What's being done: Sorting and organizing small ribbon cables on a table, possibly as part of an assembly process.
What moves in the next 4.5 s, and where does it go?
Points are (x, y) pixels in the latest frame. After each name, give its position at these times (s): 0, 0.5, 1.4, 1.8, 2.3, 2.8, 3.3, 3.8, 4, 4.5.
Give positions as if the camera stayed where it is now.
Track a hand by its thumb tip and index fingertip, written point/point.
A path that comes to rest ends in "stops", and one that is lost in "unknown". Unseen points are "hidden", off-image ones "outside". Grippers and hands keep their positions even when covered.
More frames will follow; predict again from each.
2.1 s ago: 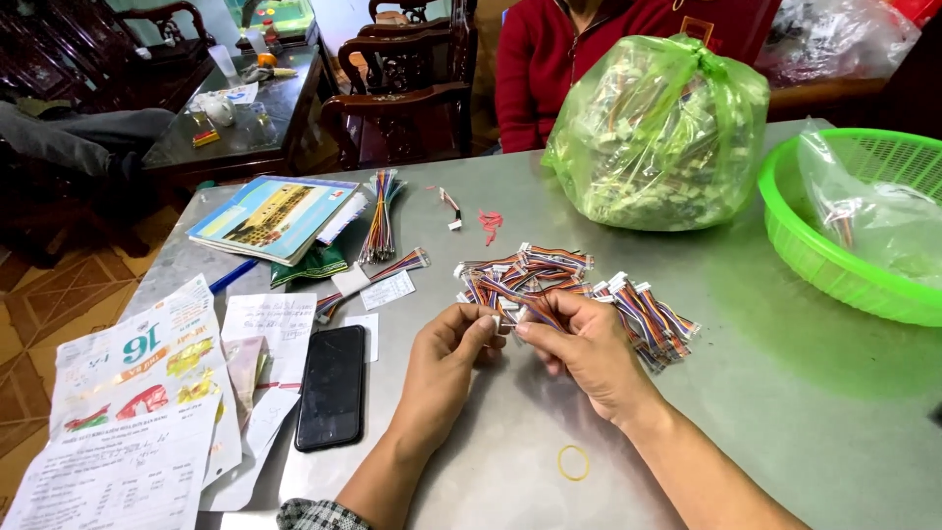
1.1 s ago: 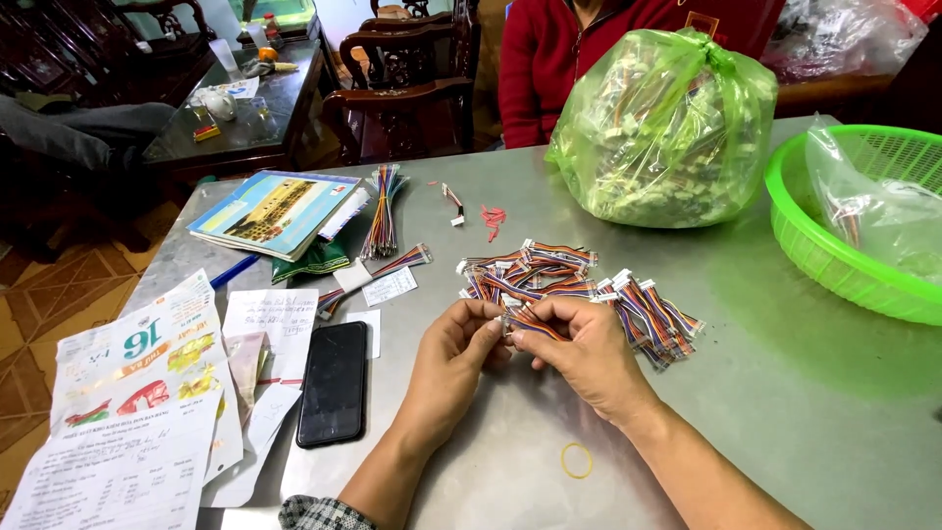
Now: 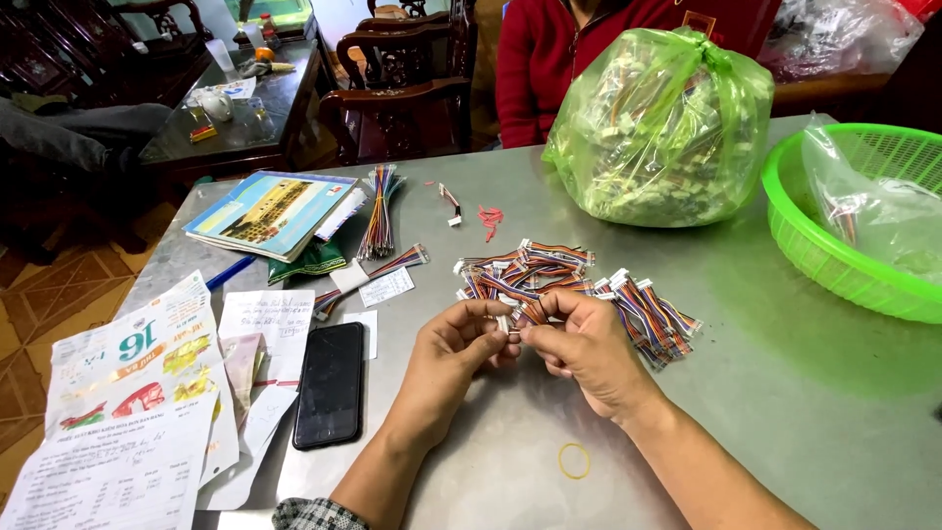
left hand: (504, 332)/(509, 311) (506, 332)/(511, 311) (509, 335)/(511, 313) (507, 333)/(512, 314) (506, 334)/(511, 314) (506, 334)/(512, 316) (507, 322)/(510, 330) (506, 332)/(514, 316) stops

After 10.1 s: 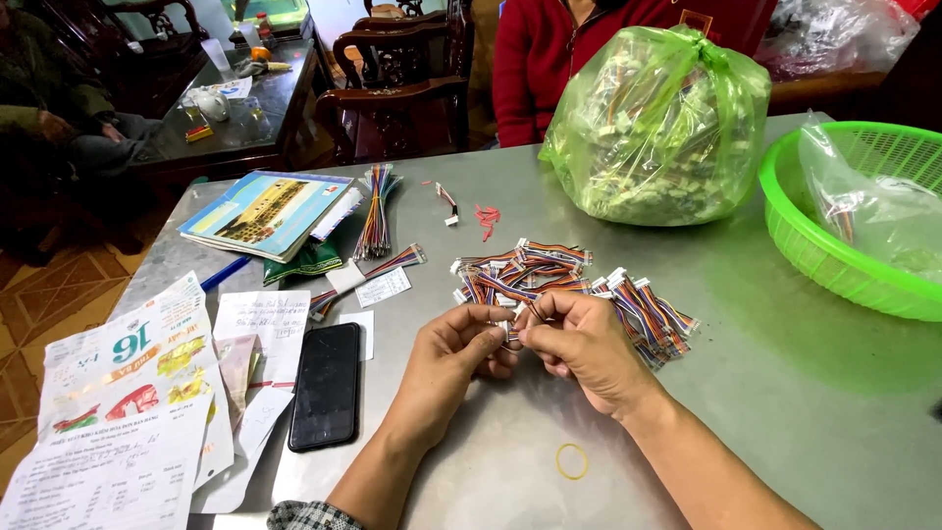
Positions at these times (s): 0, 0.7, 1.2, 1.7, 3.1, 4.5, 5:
multicolored ribbon cable: (524, 312) (524, 313) (521, 313) (521, 313) (519, 313) (607, 333) hidden
left hand: (503, 329)/(512, 320) (504, 329)/(515, 322) (504, 330)/(516, 322) (504, 327)/(517, 323) (501, 328)/(511, 325) (464, 302)/(470, 291) (489, 347)/(499, 340)
right hand: (521, 334)/(529, 334) (520, 336)/(531, 335) (517, 327)/(531, 327) (517, 330)/(529, 333) (515, 327)/(524, 330) (598, 283)/(601, 277) (536, 318)/(520, 292)

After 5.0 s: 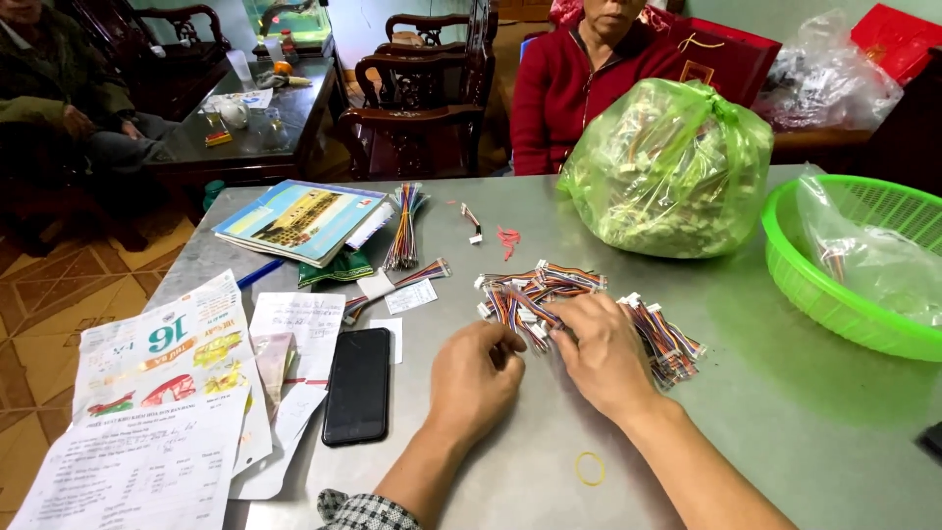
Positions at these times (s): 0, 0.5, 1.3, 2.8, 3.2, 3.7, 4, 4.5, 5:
multicolored ribbon cable: (536, 311) (540, 323) (544, 305) (563, 318) (584, 316) (570, 316) (563, 319) (557, 324) (552, 330)
left hand: (513, 359)/(523, 352) (514, 354)/(516, 334) (540, 339)/(541, 346) (540, 346)/(542, 364) (560, 379)/(571, 355) (544, 358)/(544, 356) (524, 335)/(525, 326) (520, 333)/(526, 322) (526, 334)/(534, 321)
right hand: (557, 335)/(543, 310) (557, 336)/(550, 336) (544, 333)/(547, 339) (553, 322)/(559, 332) (575, 302)/(578, 310) (561, 333)/(574, 335) (557, 333)/(561, 334) (547, 338)/(544, 332) (542, 347)/(541, 342)

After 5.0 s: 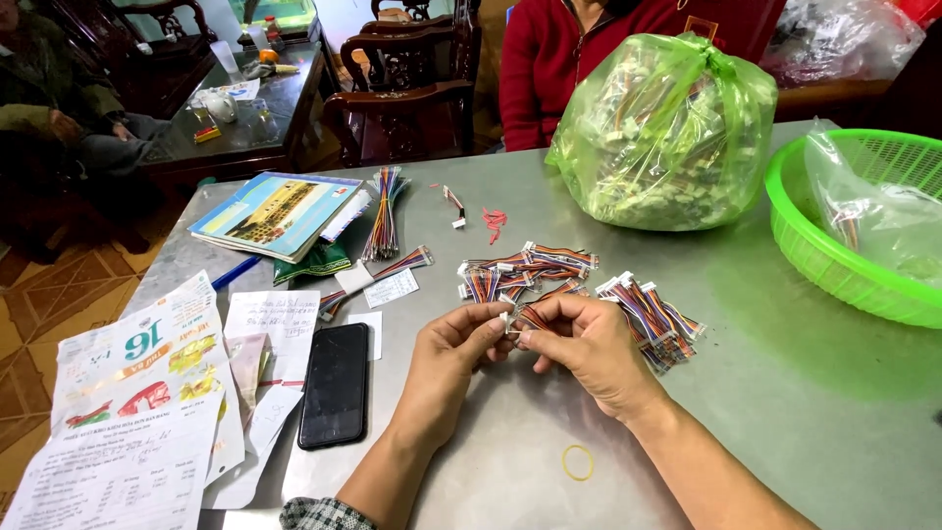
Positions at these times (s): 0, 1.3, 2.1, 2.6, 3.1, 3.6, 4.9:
left hand: (503, 322)/(512, 308) (508, 320)/(510, 326) (508, 335)/(512, 311) (512, 334)/(518, 311) (511, 335)/(520, 313) (511, 324)/(512, 327) (512, 334)/(521, 312)
right hand: (521, 335)/(520, 331) (517, 336)/(524, 335) (532, 335)/(544, 334) (529, 337)/(543, 335) (523, 338)/(535, 337) (517, 338)/(524, 338) (525, 336)/(536, 334)

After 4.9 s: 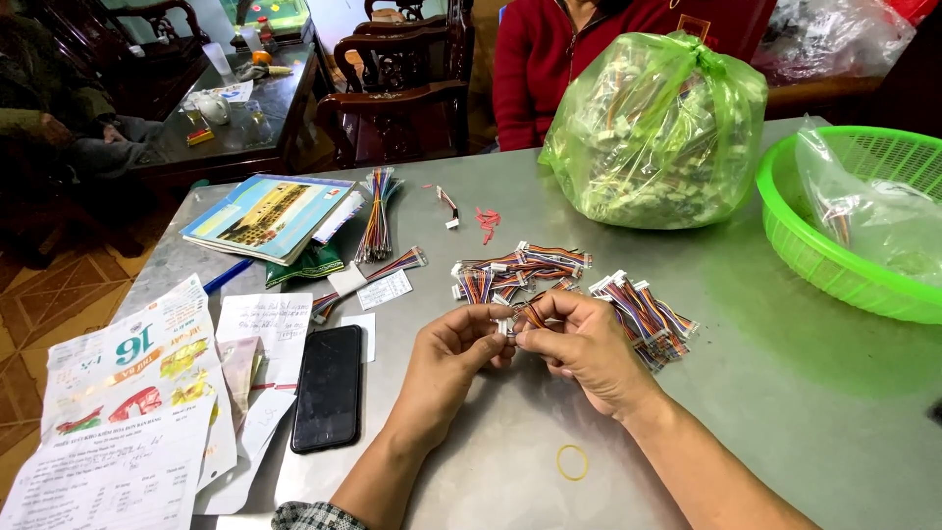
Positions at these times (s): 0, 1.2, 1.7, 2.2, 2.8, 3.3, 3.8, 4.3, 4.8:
left hand: (505, 335)/(514, 312) (508, 340)/(513, 314) (509, 338)/(513, 314) (508, 338)/(515, 316) (505, 325)/(507, 331) (509, 339)/(514, 315) (510, 338)/(516, 315) (507, 326)/(508, 330) (510, 339)/(514, 317)

